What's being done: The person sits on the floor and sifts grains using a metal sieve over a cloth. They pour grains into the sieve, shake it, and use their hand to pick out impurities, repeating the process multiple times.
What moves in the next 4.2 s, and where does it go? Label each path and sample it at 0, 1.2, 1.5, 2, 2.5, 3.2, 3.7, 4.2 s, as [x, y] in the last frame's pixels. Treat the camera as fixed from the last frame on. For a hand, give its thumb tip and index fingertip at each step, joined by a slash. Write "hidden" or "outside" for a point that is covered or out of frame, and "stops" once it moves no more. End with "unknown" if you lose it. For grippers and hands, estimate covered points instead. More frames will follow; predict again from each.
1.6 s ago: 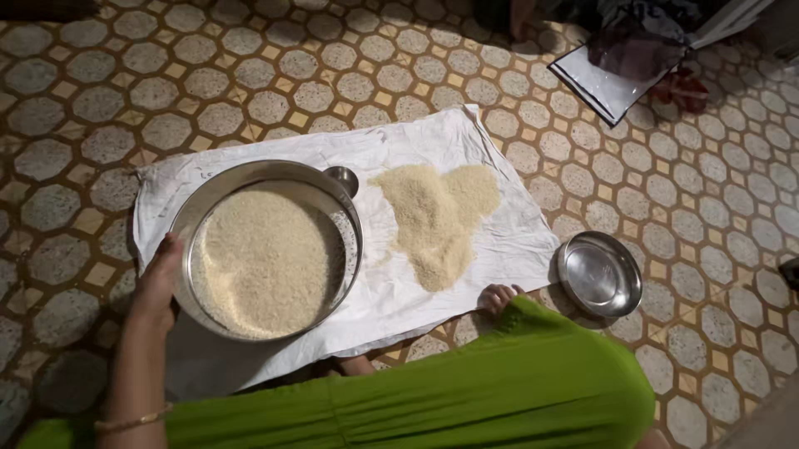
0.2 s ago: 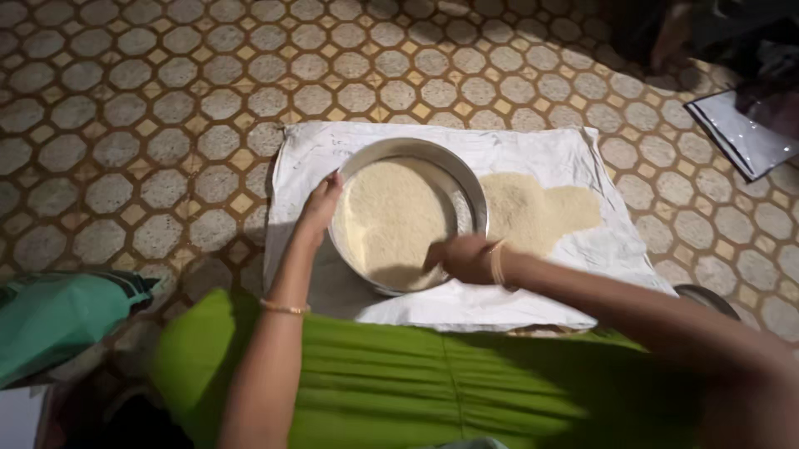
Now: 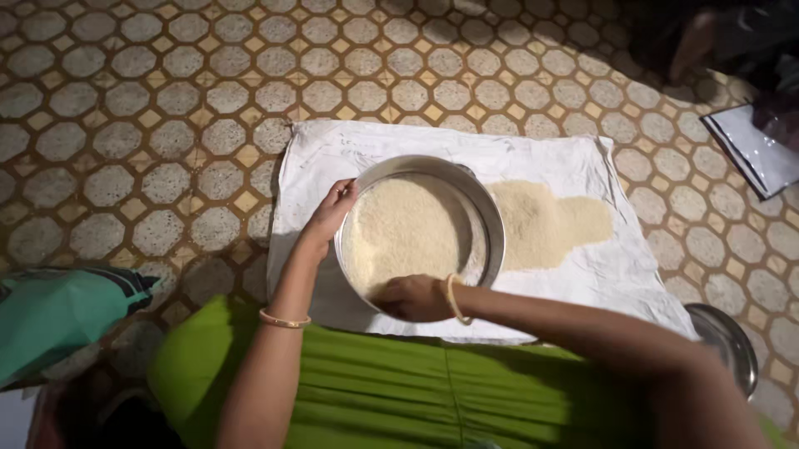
left hand: [353, 190]/[359, 185] [354, 180]/[356, 186] [364, 193]/[366, 187] [369, 191]/[376, 174] [369, 187]/[367, 182] [370, 190]/[372, 181] [365, 186]/[369, 179] [359, 190]/[365, 184]
right hand: [395, 309]/[376, 302] [391, 221]/[403, 191] [407, 298]/[388, 286] [435, 275]/[421, 258] [456, 209]/[452, 183] [435, 236]/[430, 237] [389, 300]/[381, 287] [357, 258]/[349, 230]

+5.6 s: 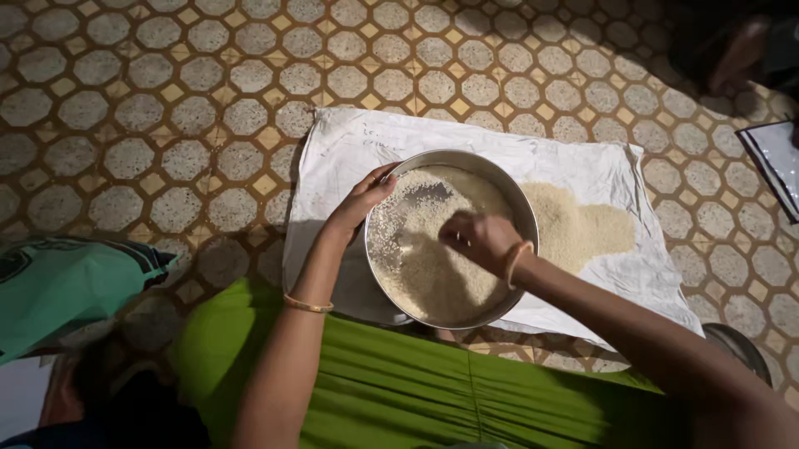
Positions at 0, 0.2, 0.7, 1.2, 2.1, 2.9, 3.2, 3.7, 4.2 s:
right hand: [444, 236]/[440, 236] [437, 219]/[435, 214] [430, 220]/[430, 218] [450, 209]/[451, 205] [435, 215]/[437, 211] [438, 217]/[429, 213] [445, 214]/[439, 205] [437, 217]/[435, 218] [436, 216]/[435, 220]

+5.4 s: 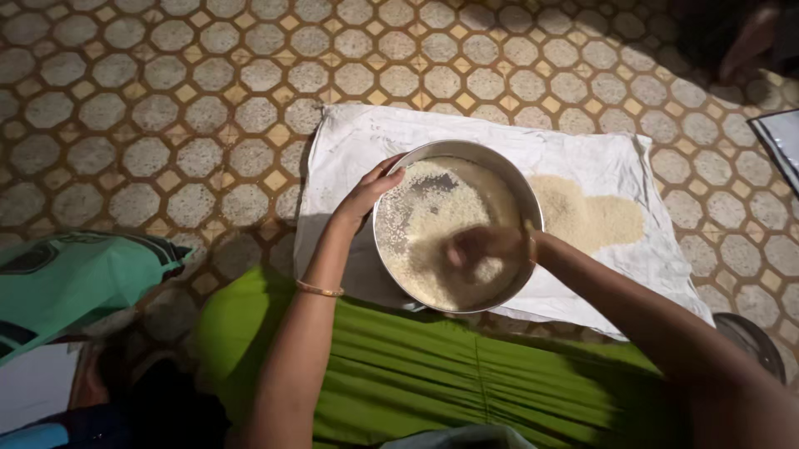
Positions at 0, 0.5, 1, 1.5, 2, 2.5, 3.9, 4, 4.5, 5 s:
right hand: [462, 270]/[449, 265] [401, 164]/[399, 158] [483, 251]/[479, 252] [485, 180]/[472, 177] [435, 217]/[418, 204] [482, 232]/[491, 223] [454, 207]/[440, 197] [463, 245]/[452, 239] [462, 207]/[449, 198] [467, 234]/[454, 236]

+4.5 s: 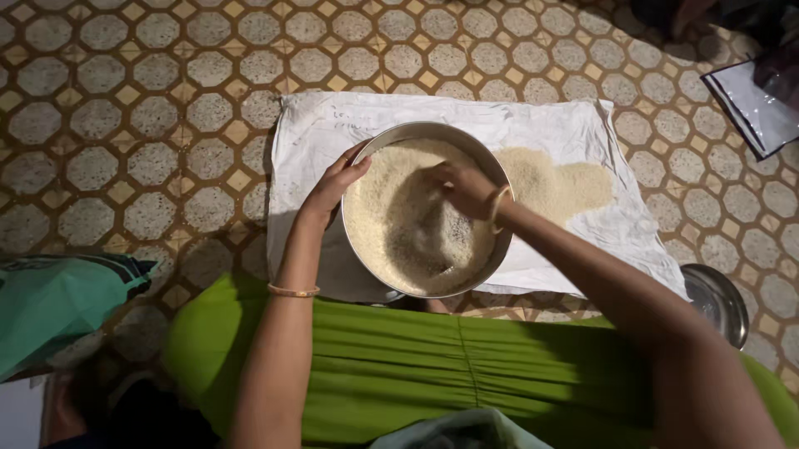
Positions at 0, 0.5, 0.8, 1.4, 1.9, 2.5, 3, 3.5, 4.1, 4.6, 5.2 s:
right hand: [438, 193]/[424, 184] [444, 219]/[431, 222] [424, 277]/[402, 276] [452, 177]/[446, 159] [456, 212]/[445, 207] [445, 195]/[423, 184] [398, 253]/[381, 250] [438, 200]/[441, 166] [445, 208]/[439, 193] [442, 193]/[445, 165] [417, 186]/[432, 141]

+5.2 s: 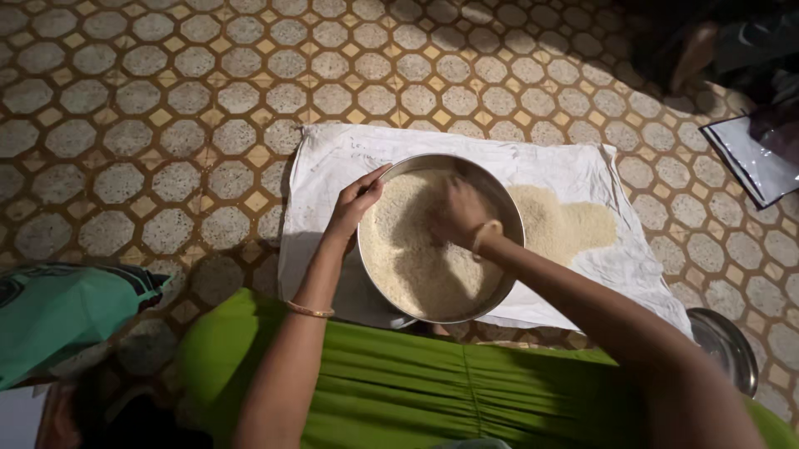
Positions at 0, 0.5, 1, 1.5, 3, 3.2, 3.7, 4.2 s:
right hand: [427, 216]/[442, 174] [446, 287]/[419, 281] [434, 257]/[428, 248] [382, 235]/[372, 228] [415, 318]/[406, 311] [411, 297]/[411, 297] [413, 314]/[403, 312] [460, 232]/[446, 226]

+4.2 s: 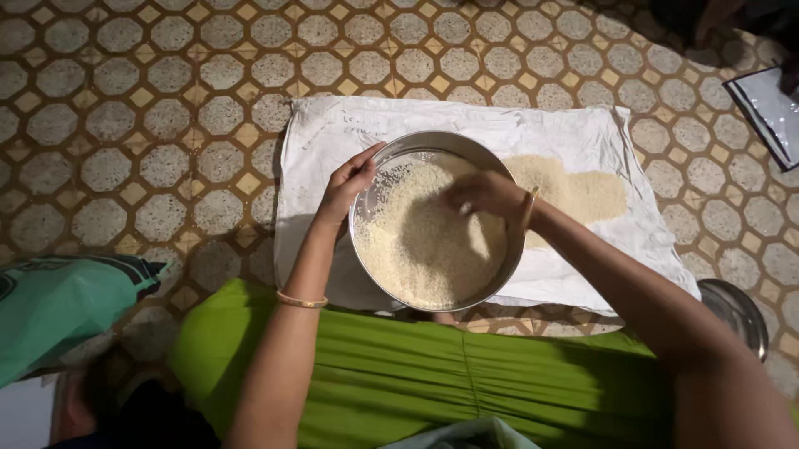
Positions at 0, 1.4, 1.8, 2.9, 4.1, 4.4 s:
right hand: [457, 208]/[443, 202] [464, 244]/[456, 250] [481, 269]/[481, 275] [463, 226]/[450, 231] [422, 253]/[413, 245] [432, 230]/[425, 231]

